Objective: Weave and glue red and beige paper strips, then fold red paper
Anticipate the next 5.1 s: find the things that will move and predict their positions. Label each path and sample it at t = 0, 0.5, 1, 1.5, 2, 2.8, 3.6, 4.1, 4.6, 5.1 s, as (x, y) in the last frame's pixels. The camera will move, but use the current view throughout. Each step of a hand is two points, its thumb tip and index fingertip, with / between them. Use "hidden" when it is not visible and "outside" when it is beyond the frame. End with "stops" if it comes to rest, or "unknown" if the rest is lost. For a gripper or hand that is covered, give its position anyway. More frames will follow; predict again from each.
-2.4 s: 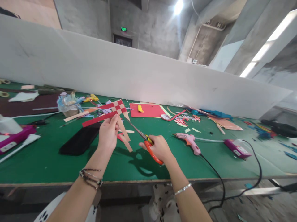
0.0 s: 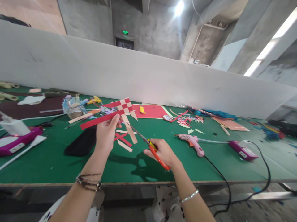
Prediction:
red and beige woven paper piece: (123, 107) (125, 108) (125, 108) (124, 108) (122, 110) (149, 130) (138, 119) (125, 111) (121, 110) (128, 114)
scissors with red and yellow handles: (151, 144) (151, 144) (151, 144) (151, 144) (156, 138) (167, 128) (162, 131) (152, 143) (154, 143) (152, 146)
left hand: (118, 115)/(121, 119) (120, 116)/(122, 119) (121, 116)/(122, 118) (120, 115)/(121, 118) (117, 115)/(119, 120) (142, 134)/(146, 134) (136, 124)/(137, 125) (122, 118)/(121, 118) (119, 118)/(119, 119) (124, 121)/(125, 122)
right hand: (144, 151)/(155, 151) (144, 151)/(156, 151) (145, 151)/(157, 151) (144, 149)/(157, 151) (150, 139)/(158, 146) (152, 133)/(159, 136) (153, 136)/(157, 140) (147, 150)/(158, 150) (148, 150)/(158, 150) (146, 152)/(158, 151)

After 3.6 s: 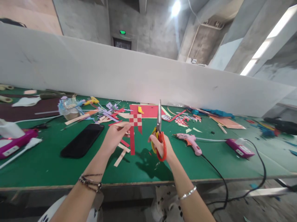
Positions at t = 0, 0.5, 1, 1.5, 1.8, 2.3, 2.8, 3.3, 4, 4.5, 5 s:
red and beige woven paper piece: (135, 120) (122, 112) (118, 111) (125, 115) (125, 115) (125, 115) (124, 115) (120, 113) (150, 131) (146, 135) (143, 134)
scissors with red and yellow handles: (159, 131) (150, 143) (151, 143) (149, 146) (149, 146) (149, 145) (150, 145) (152, 141) (155, 146) stops
left hand: (133, 125)/(134, 126) (119, 119)/(118, 119) (116, 119)/(116, 120) (121, 122)/(122, 123) (122, 122)/(122, 123) (122, 122)/(121, 125) (121, 121)/(121, 124) (119, 119)/(121, 121) (138, 134)/(140, 135) (137, 132)/(139, 133) (141, 134)/(140, 138)
right hand: (150, 136)/(154, 141) (145, 150)/(155, 150) (145, 150)/(156, 150) (144, 153)/(155, 152) (144, 153)/(156, 152) (144, 153)/(156, 152) (144, 152)/(156, 153) (148, 144)/(156, 148) (153, 133)/(153, 136) (151, 135)/(150, 142) (151, 136)/(149, 142)

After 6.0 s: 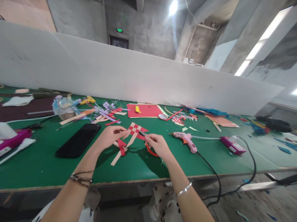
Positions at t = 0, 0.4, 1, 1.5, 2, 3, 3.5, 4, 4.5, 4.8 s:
red and beige woven paper piece: (135, 130) (133, 130) (136, 133) (136, 132) (139, 134) (135, 129) (127, 123) (131, 149) stops
pink hot glue gun: (186, 138) (186, 138) (186, 138) (186, 138) (186, 138) (186, 138) (186, 137) (179, 126) (174, 130) (172, 130)
left hand: (129, 132)/(127, 136) (129, 134)/(126, 136) (130, 129)/(134, 130) (133, 131)/(133, 127) (137, 132)/(138, 129) (134, 130)/(134, 132) (128, 125)/(128, 128) (131, 147)/(134, 145) (130, 152)/(136, 146) (132, 150)/(134, 149)
right hand: (146, 138)/(144, 141) (148, 133)/(147, 137) (144, 141)/(139, 141) (153, 137)/(150, 138) (145, 135)/(150, 127) (175, 129)/(179, 125) (190, 141)/(190, 141) (178, 136)/(179, 134) (173, 139)/(175, 137) (172, 141)/(173, 138)

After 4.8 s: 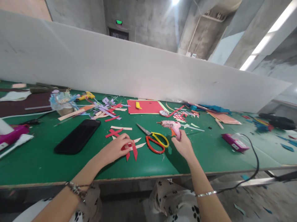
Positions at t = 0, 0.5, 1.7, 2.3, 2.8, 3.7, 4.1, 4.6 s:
pink hot glue gun: (174, 126) (157, 130) (150, 133) (153, 131) (167, 127) (170, 127) (175, 126) (190, 129)
left hand: (133, 147)/(135, 146) (128, 148)/(132, 149) (127, 148)/(132, 149) (128, 149)/(131, 147) (128, 149)/(134, 147) (128, 149)/(134, 147) (128, 149)/(134, 147) (130, 147)/(132, 133)
right hand: (173, 138)/(175, 134) (157, 139)/(162, 132) (156, 140)/(156, 134) (158, 140)/(160, 133) (167, 136)/(171, 130) (169, 135)/(173, 130) (173, 134)/(176, 133) (186, 134)/(190, 137)

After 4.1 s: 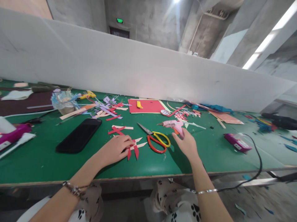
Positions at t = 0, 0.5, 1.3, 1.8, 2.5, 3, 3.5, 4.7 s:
red and beige woven paper piece: (132, 145) (132, 144) (133, 141) (138, 156) (137, 155) (138, 154) (138, 155) (137, 151)
pink hot glue gun: (177, 126) (191, 129) (189, 129) (190, 129) (188, 129) (188, 129) (187, 129) (194, 131)
left hand: (129, 148)/(135, 146) (131, 146)/(133, 133) (131, 140)/(132, 127) (134, 159)/(136, 161) (136, 158)/(141, 155) (134, 158)/(143, 157) (134, 158)/(140, 158) (135, 154)/(136, 151)
right hand: (174, 133)/(177, 133) (187, 134)/(191, 137) (186, 134)/(189, 137) (185, 134)/(189, 137) (184, 134)/(187, 137) (184, 135)/(187, 137) (183, 134)/(187, 137) (191, 136)/(195, 137)

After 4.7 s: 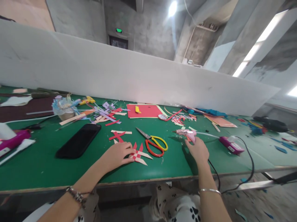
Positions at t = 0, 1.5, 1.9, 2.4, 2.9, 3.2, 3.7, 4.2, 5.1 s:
red and beige woven paper piece: (136, 155) (136, 151) (137, 148) (136, 143) (137, 143) (137, 144) (139, 147) stops
left hand: (135, 158)/(135, 155) (138, 151)/(135, 153) (138, 148)/(132, 156) (135, 142)/(135, 149) (137, 143)/(139, 147) (137, 144)/(138, 148) (139, 147)/(140, 147) (141, 147)/(138, 150) (138, 146)/(137, 151)
right hand: (187, 140)/(192, 141) (169, 135)/(169, 131) (141, 150)/(140, 140) (136, 149)/(137, 146) (135, 150)/(138, 146) (137, 148)/(138, 147) (139, 145)/(140, 148) stops

